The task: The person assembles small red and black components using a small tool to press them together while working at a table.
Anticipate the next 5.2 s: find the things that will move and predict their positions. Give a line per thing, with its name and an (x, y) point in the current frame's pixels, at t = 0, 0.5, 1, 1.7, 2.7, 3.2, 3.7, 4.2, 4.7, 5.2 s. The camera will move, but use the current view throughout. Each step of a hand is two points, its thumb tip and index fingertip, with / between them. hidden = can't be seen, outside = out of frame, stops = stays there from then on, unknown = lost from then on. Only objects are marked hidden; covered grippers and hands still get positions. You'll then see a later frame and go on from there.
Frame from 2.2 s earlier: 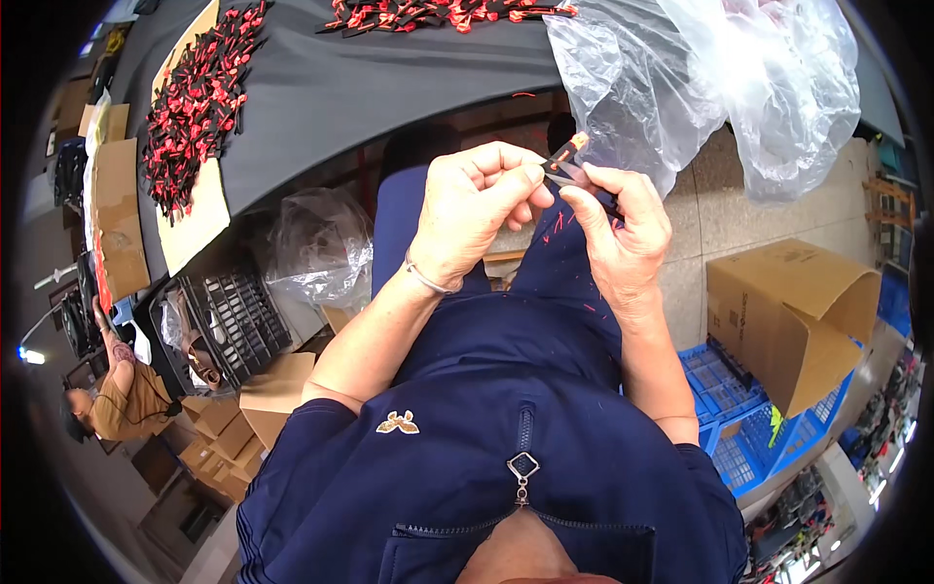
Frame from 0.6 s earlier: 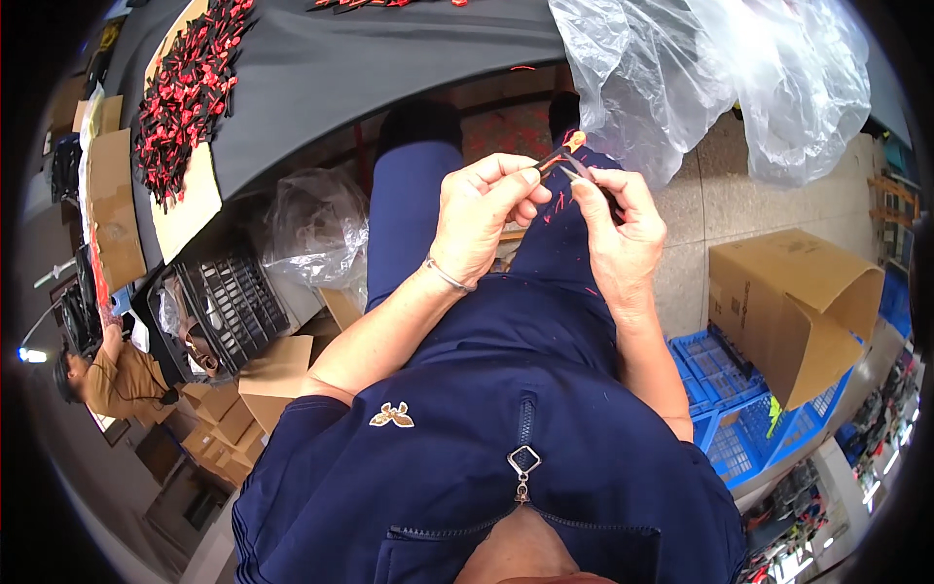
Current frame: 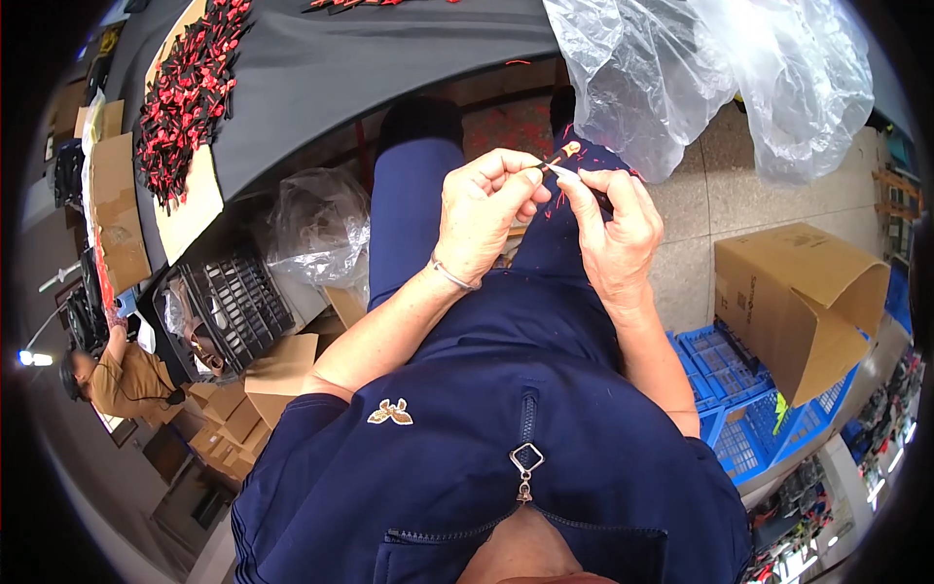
small metal thread snips: (587, 185) (594, 175) (556, 192) (563, 176) (589, 157) (584, 162) (586, 159) (586, 170) (566, 175) (561, 179)
red and black fabric strip: (559, 158) (550, 158) (537, 174) (537, 156) hidden hidden hidden hidden hidden hidden
red and black fabric strip: hidden hidden hidden hidden hidden hidden (350, 11) (392, 44) (531, 164) (537, 166)
left hand: (534, 170)/(542, 170) (530, 171)/(535, 172) (521, 178)/(527, 173) (519, 170)/(524, 167) (339, 256)/(337, 253) (332, 80)/(331, 57) (323, 25)/(326, 14) (374, 68)/(389, 60) (507, 178)/(517, 169) (514, 182)/(523, 174)
right hand: (566, 183)/(588, 179) (569, 178)/(586, 173) (556, 193)/(554, 177) (556, 175)/(567, 172) (567, 162)/(590, 143) (583, 163)/(588, 148) (587, 160)/(592, 150) (585, 168)/(587, 161) (554, 184)/(578, 163) (549, 189)/(569, 171)

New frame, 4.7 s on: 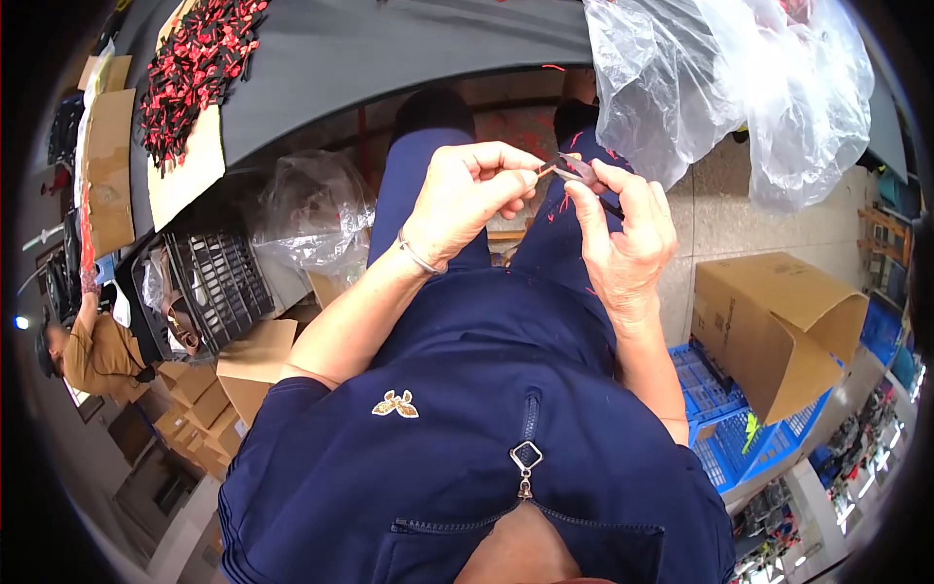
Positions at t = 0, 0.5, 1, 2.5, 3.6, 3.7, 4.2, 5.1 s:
small metal thread snips: (587, 178) (579, 182) (564, 186) (598, 173) (588, 204) (591, 204) (583, 198) (610, 165)
red and black fabric strip: (553, 165) (558, 167) (551, 169) (556, 192) (564, 175) (566, 175) (550, 178) hidden
left hand: (529, 175)/(538, 168) (535, 179)/(542, 174) (534, 181)/(538, 179) (541, 189)/(543, 176) (546, 194)/(550, 188) (545, 196)/(549, 189) (527, 193)/(534, 188) (331, 246)/(330, 252)
right hand: (574, 186)/(600, 168) (566, 190)/(589, 176) (565, 193)/(564, 178) (568, 172)/(568, 167) (573, 203)/(591, 195) (572, 204)/(590, 194) (577, 195)/(587, 190) (590, 162)/(609, 155)

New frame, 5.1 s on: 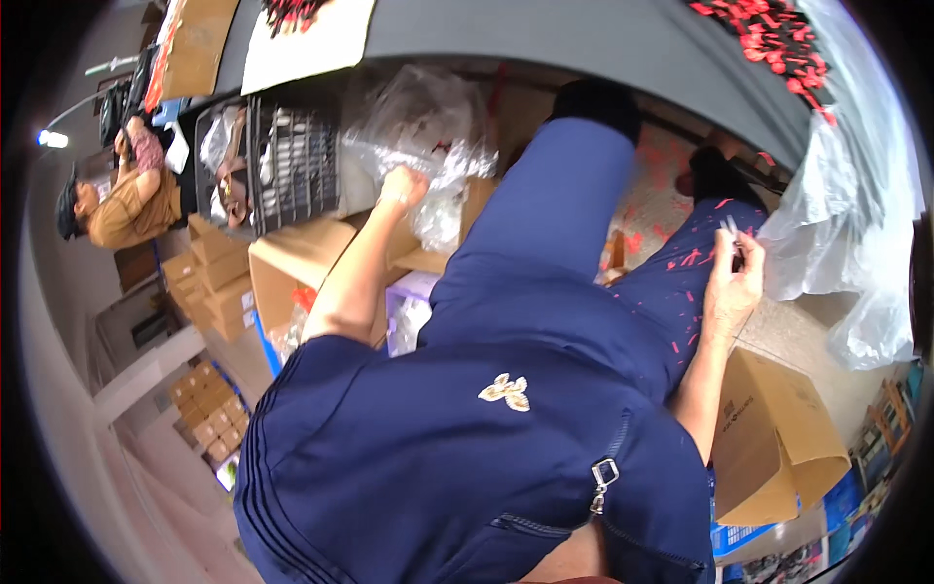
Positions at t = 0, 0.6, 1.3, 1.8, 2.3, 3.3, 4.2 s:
small metal thread snips: (734, 245) (721, 242) (721, 251) (740, 273) (727, 272) (715, 269) (724, 260)
red and black fabric strip: hidden outside (655, 2) (723, 245) (722, 256) (715, 243) (702, 253)
left hand: (424, 178)/(420, 182) (616, 2)/outside (630, 17)/(627, 16) (696, 242)/(697, 237) (701, 256)/(703, 252) (693, 245)/(693, 246) (682, 251)/(683, 253)
right hand: (721, 234)/(737, 235) (719, 240)/(731, 238) (718, 250)/(728, 247) (722, 272)/(755, 270) (714, 276)/(740, 278) (710, 264)/(724, 269) (709, 253)/(728, 240)

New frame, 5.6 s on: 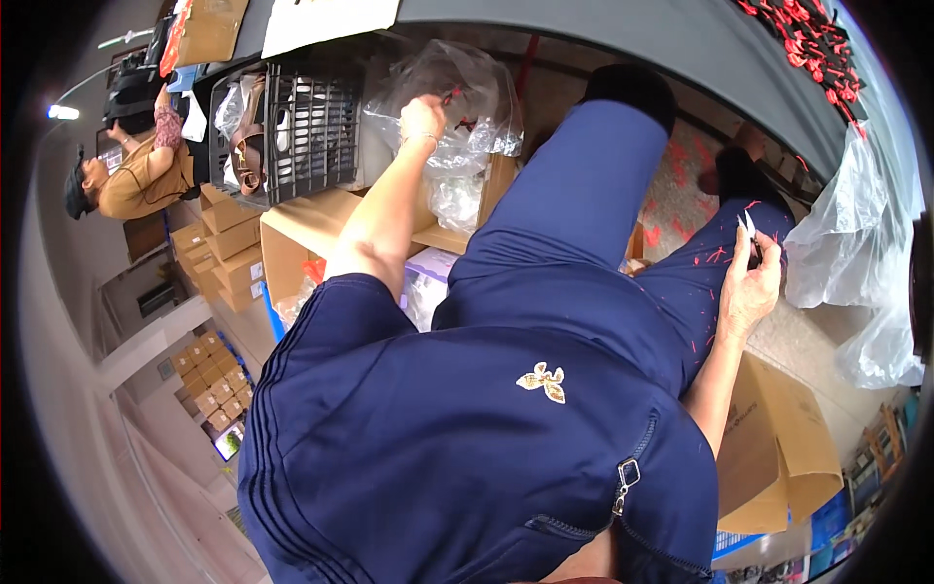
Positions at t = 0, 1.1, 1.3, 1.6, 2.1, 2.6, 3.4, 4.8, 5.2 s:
small metal thread snips: (750, 239) (743, 241) (744, 241) (744, 239) (744, 246) (773, 294) (778, 320) (762, 274) (764, 273)
red and black fabric strip: hidden outside outside outside outside (754, 254) (745, 268) (746, 264) (737, 255)
left hand: (443, 106)/(437, 105) outside outside outside outside (743, 251)/(739, 248) (736, 266)/(733, 264) (732, 261)/(751, 260) (729, 254)/(727, 252)
right hand: (744, 230)/(755, 236) (733, 232)/(753, 237) (734, 236)/(754, 238) (735, 230)/(754, 236) (733, 237)/(753, 240) (758, 289)/(784, 294) (784, 323)/(780, 306) (755, 266)/(764, 258) (750, 265)/(766, 256)

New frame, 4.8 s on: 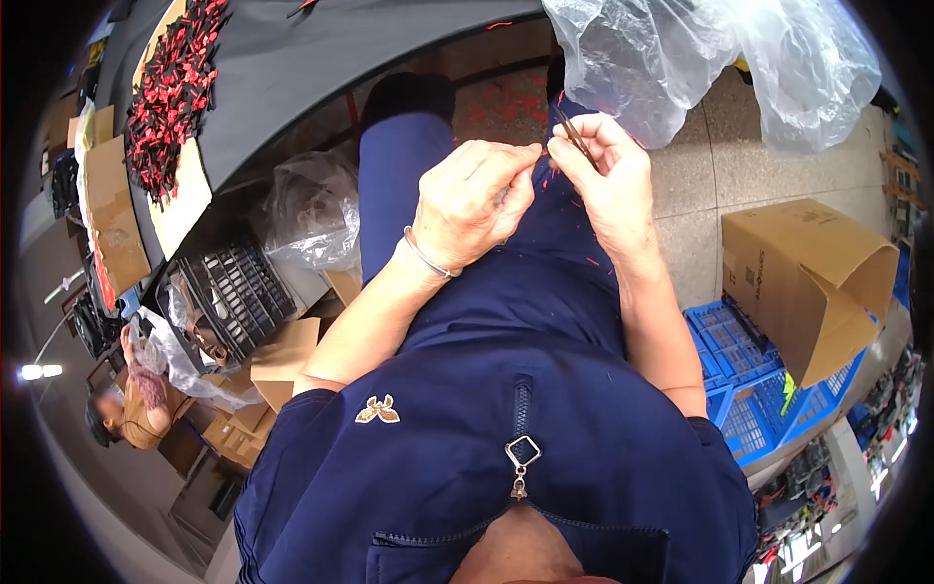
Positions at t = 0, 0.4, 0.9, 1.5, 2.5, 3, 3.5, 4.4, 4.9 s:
small metal thread snips: (578, 143) (577, 141) (584, 158) (613, 129) (582, 127) (581, 126) (591, 138) (571, 151) (594, 137)
red and black fabric strip: (546, 150) (537, 150) (541, 149) (368, 134) hidden hidden hidden hidden hidden
red and black fabric strip: (305, 4) (305, 4) (305, 4) (305, 4) (305, 4) outside (435, 58) (541, 117) (546, 125)
left hand: (525, 162)/(536, 143) (523, 158)/(529, 157) (527, 155)/(532, 155) (361, 147)/(365, 141) (322, 191)/(319, 176) (305, 20)/(307, 3) (409, 86)/(422, 82) (514, 147)/(523, 140) (509, 144)/(521, 142)
right hand: (559, 143)/(570, 128) (553, 147)/(567, 125) (563, 162)/(582, 157) (596, 121)/(609, 118) (573, 127)/(585, 114) (584, 126)/(588, 116) (561, 138)/(577, 118) (554, 153)/(576, 143) (576, 143)/(600, 130)

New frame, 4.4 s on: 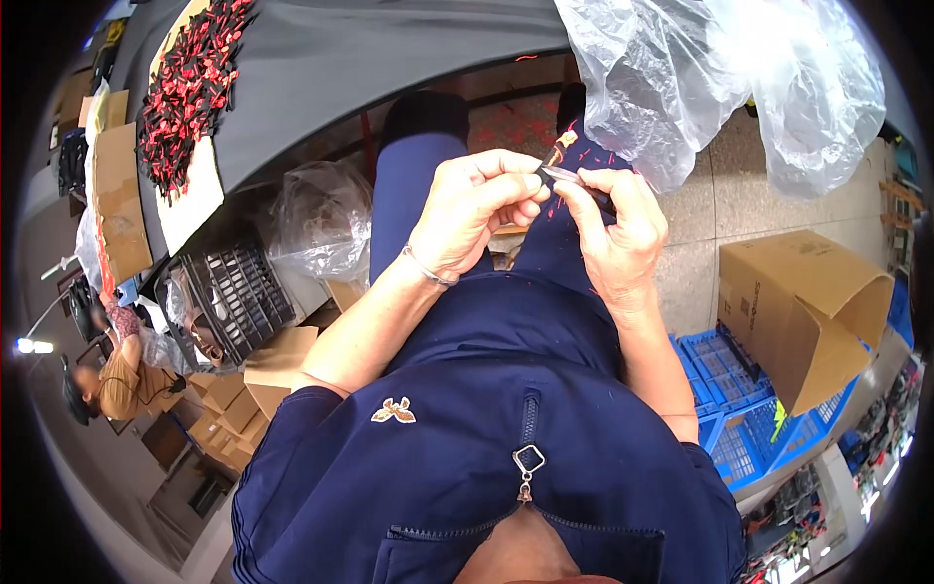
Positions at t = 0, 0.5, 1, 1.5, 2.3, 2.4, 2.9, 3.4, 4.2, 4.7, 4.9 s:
small metal thread snips: (582, 185) (605, 173) (611, 182) (600, 168) (589, 201) (591, 203) (587, 203) (625, 177) (611, 158) (598, 167) hidden
red and black fabric strip: (558, 152) (562, 160) (563, 166) (571, 187) (565, 178) (563, 179) (563, 182) (453, 155) (350, 224) hidden hidden
left hand: (529, 179)/(538, 171) (525, 175)/(535, 174) (531, 182)/(540, 179) (547, 199)/(551, 190) (546, 194)/(548, 193) (544, 194)/(547, 192) (533, 193)/(541, 192) (430, 179)/(436, 175) (339, 245)/(340, 249) (342, 90)/(345, 73) (479, 77)/(509, 73)
right hand: (566, 186)/(588, 178) (587, 178)/(612, 167) (583, 197)/(593, 185) (572, 172)/(569, 178) (575, 205)/(596, 199) (575, 205)/(595, 201) (571, 201)/(587, 200) (599, 170)/(617, 160) (592, 153)/(608, 146) (591, 164)/(601, 157) (599, 167)/(607, 161)

